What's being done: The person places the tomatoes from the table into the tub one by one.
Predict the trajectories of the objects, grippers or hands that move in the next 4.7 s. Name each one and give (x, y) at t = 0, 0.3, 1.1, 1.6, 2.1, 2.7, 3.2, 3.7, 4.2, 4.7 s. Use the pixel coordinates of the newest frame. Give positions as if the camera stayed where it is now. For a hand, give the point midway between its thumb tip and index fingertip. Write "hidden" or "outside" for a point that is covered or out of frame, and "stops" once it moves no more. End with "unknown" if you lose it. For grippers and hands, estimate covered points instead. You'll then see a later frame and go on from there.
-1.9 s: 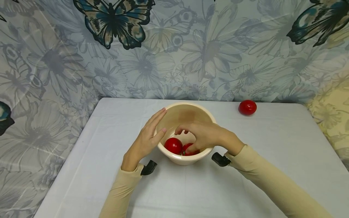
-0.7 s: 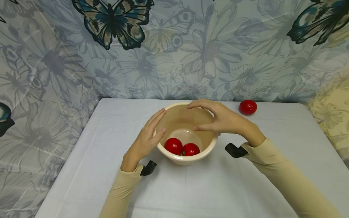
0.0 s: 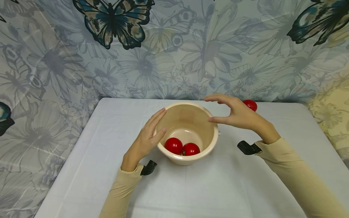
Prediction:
right hand: (212, 111) (218, 109) (228, 109) (232, 108) (237, 107) (240, 110) (244, 108) (247, 107) stops

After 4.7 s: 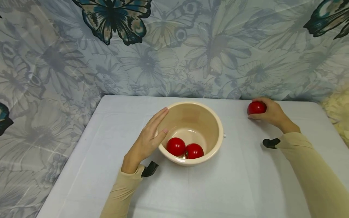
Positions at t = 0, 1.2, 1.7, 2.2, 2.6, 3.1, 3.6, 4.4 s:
red tomato: (257, 108) (256, 107) (253, 105) (246, 105) (242, 106) (233, 108) (226, 110) (208, 114)
right hand: (257, 108) (255, 106) (251, 104) (245, 104) (239, 106) (230, 108) (223, 111) (207, 117)

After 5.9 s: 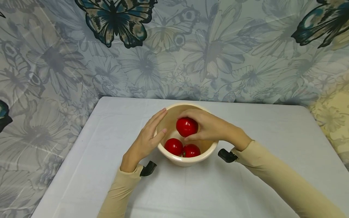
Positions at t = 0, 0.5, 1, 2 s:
red tomato: (187, 127) (186, 129) (186, 131) (193, 136)

